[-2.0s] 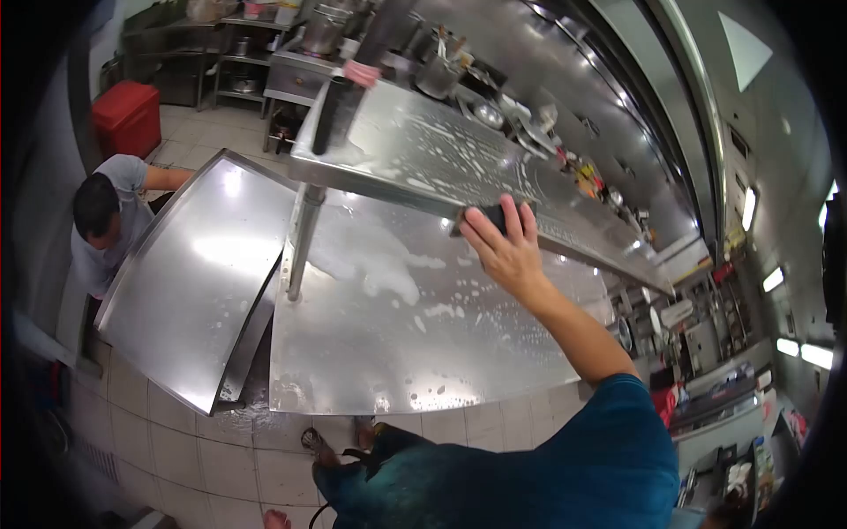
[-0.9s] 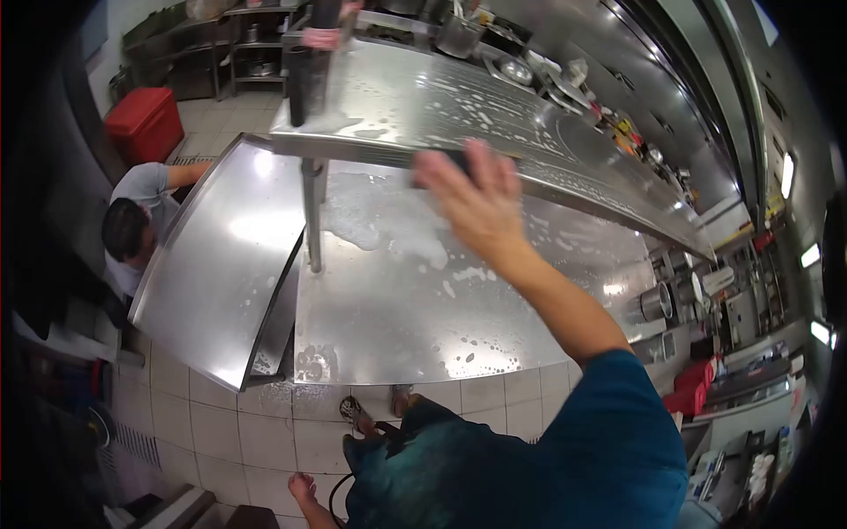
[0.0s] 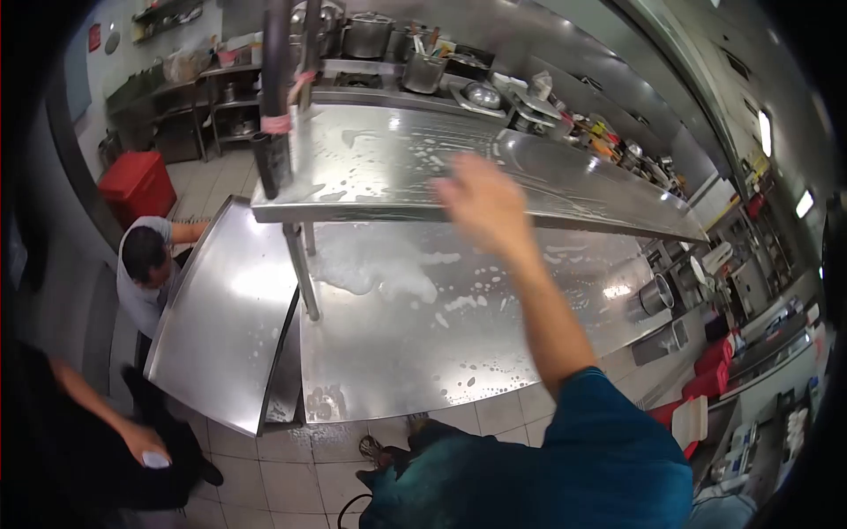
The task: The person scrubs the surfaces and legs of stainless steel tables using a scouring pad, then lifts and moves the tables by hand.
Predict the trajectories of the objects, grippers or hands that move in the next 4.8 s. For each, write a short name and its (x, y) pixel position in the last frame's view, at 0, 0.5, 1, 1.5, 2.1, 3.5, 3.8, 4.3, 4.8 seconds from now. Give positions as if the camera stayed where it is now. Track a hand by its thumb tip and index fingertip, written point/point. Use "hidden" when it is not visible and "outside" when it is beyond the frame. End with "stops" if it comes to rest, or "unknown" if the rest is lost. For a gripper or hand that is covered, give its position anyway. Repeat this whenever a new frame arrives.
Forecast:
dark green scouring pad: (466, 183) (583, 182) (583, 174) (569, 183) (468, 149) (316, 121) (308, 131) (311, 157) (488, 162)
left hand: (341, 510)/(343, 512) (274, 427)/(272, 428) (309, 388)/(299, 389) (308, 383)/(302, 391) stops
right hand: (446, 185)/(463, 163) (559, 171)/(568, 170) (567, 167)/(571, 168) (554, 178)/(555, 166) (463, 163)/(459, 135) (314, 146)/(316, 122) (303, 153)/(304, 138) (304, 155)/(302, 147) (480, 187)/(469, 167)

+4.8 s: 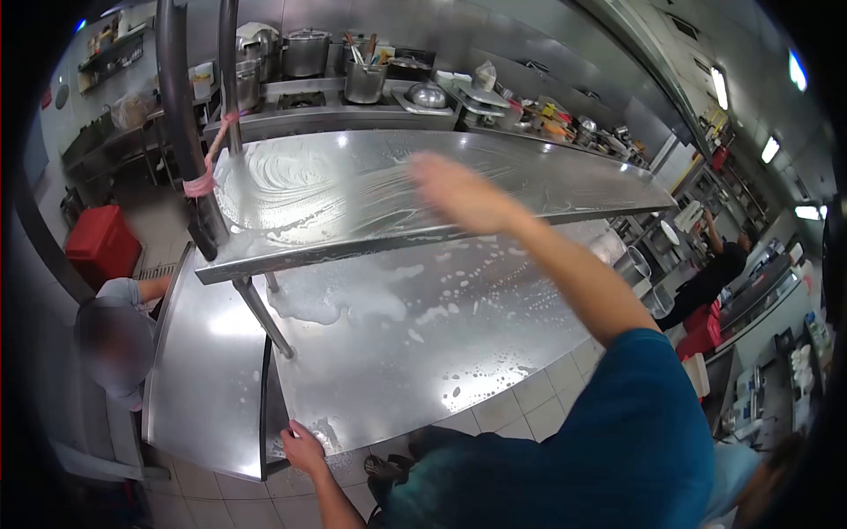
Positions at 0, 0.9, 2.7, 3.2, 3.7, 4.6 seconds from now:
dark green scouring pad: (429, 175) (557, 169) hidden hidden (654, 193) (664, 195)
right hand: (424, 203)/(410, 183) (546, 168)/(539, 171) unknown

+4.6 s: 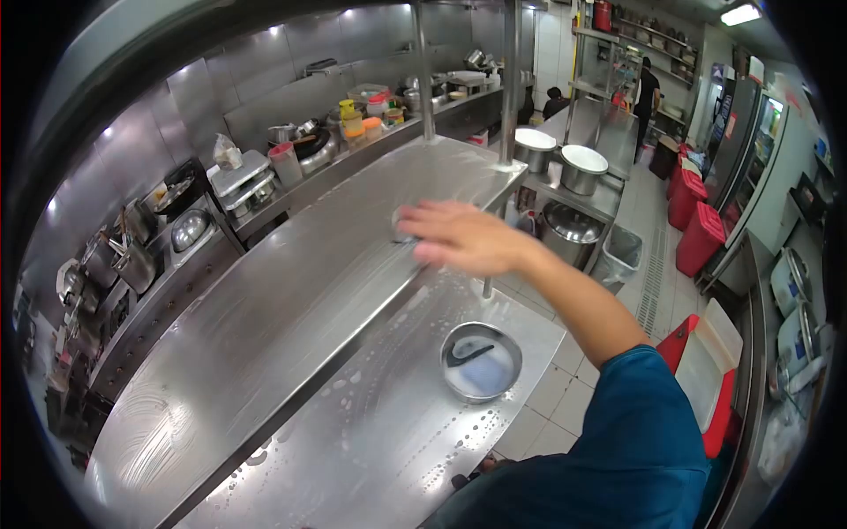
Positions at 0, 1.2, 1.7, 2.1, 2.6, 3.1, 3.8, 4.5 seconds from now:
dark green scouring pad: (408, 226) (401, 163) (320, 211) (192, 480) (192, 512) (351, 514) outside outside
left hand: (305, 528)/outside (307, 527)/outside (307, 526)/outside outside outside outside outside outside
right hand: (420, 230)/(413, 204) (385, 176)/(388, 162) (292, 219)/(292, 202) (209, 499)/(181, 462) (204, 512)/(171, 508) (359, 506)/(340, 517) outside outside

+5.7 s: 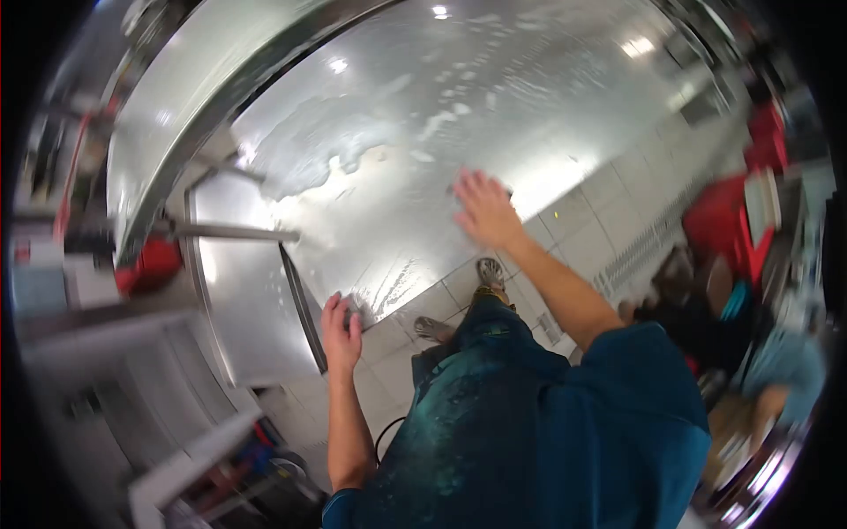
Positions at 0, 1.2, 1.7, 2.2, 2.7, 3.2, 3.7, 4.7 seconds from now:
dark green scouring pad: (476, 198) (380, 336) (428, 300) (529, 224) (556, 206) (528, 222) (614, 158) (683, 102)
left hand: (354, 316)/(347, 301) (375, 273)/(376, 244) (377, 274)/(378, 245) (382, 271)/(382, 241) (431, 226)/(429, 194) (499, 169)/(503, 137) (580, 124)/(589, 100) (644, 100)/(648, 81)
right hand: (459, 215)/(459, 183) (348, 342)/(392, 326) (396, 303)/(443, 295) (507, 218)/(538, 220) (531, 203)/(567, 204) (505, 224)/(545, 219) (594, 156)/(627, 158) (679, 96)/(685, 104)

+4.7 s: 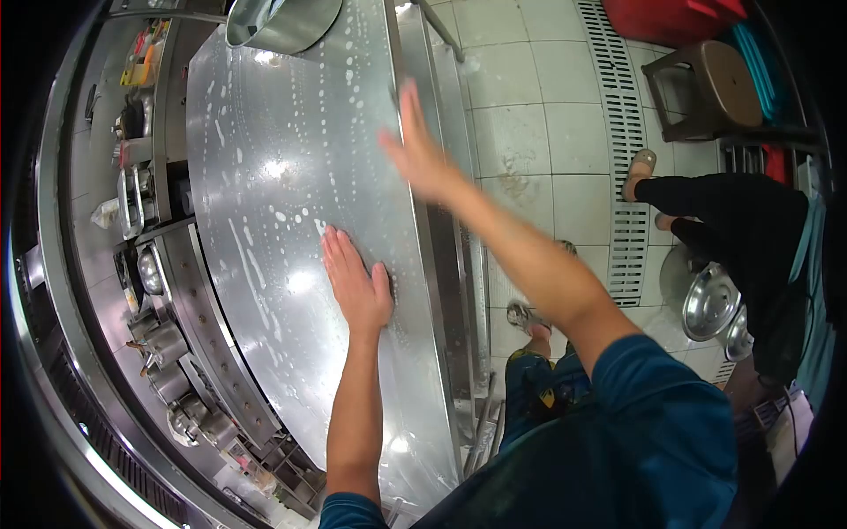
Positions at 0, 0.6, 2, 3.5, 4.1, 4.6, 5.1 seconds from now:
dark green scouring pad: (401, 106) (384, 8) outside (399, 194) (418, 352) (442, 372) (444, 364)
left hand: (378, 264)/(339, 231) (364, 185)/(327, 148) (349, 80)/(319, 59) (352, 165)/(329, 132) (376, 345)/(346, 324) (405, 431)/(385, 416) (408, 433)/(387, 418)
right hand: (378, 135)/(410, 87) (357, 20)/outside outside (396, 248)/(406, 178) (421, 389)/(425, 344) (427, 389)/(451, 361) (421, 390)/(452, 348)

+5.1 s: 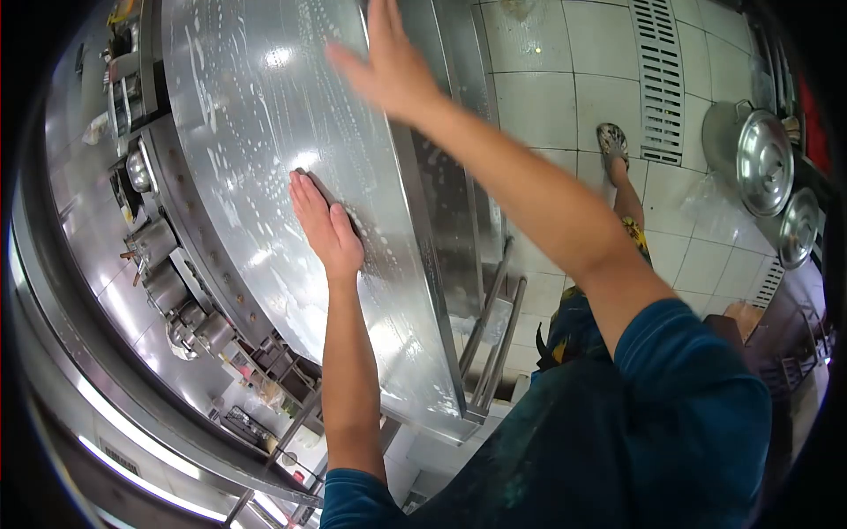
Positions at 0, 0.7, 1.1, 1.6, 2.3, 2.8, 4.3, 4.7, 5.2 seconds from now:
dark green scouring pad: (375, 26) (347, 100) outside (397, 311) (358, 257) (273, 220) (260, 133) (237, 202) (213, 138)
left hand: (336, 207)/(304, 178) (333, 206)/(298, 177) (326, 207)/(295, 178) (330, 313)/(315, 299) (352, 347)/(332, 335) (341, 327)/(329, 329) (400, 363)/(387, 374) (416, 380)/(411, 394) (416, 381)/(414, 395)
right hand: (337, 75)/(388, 8) (348, 136)/(341, 87) (313, 22)/outside (417, 352)/(380, 319) (384, 291)/(344, 254) (294, 255)/(265, 227) (288, 145)/(254, 148) (245, 218)/(233, 213) (219, 151)/(203, 147)

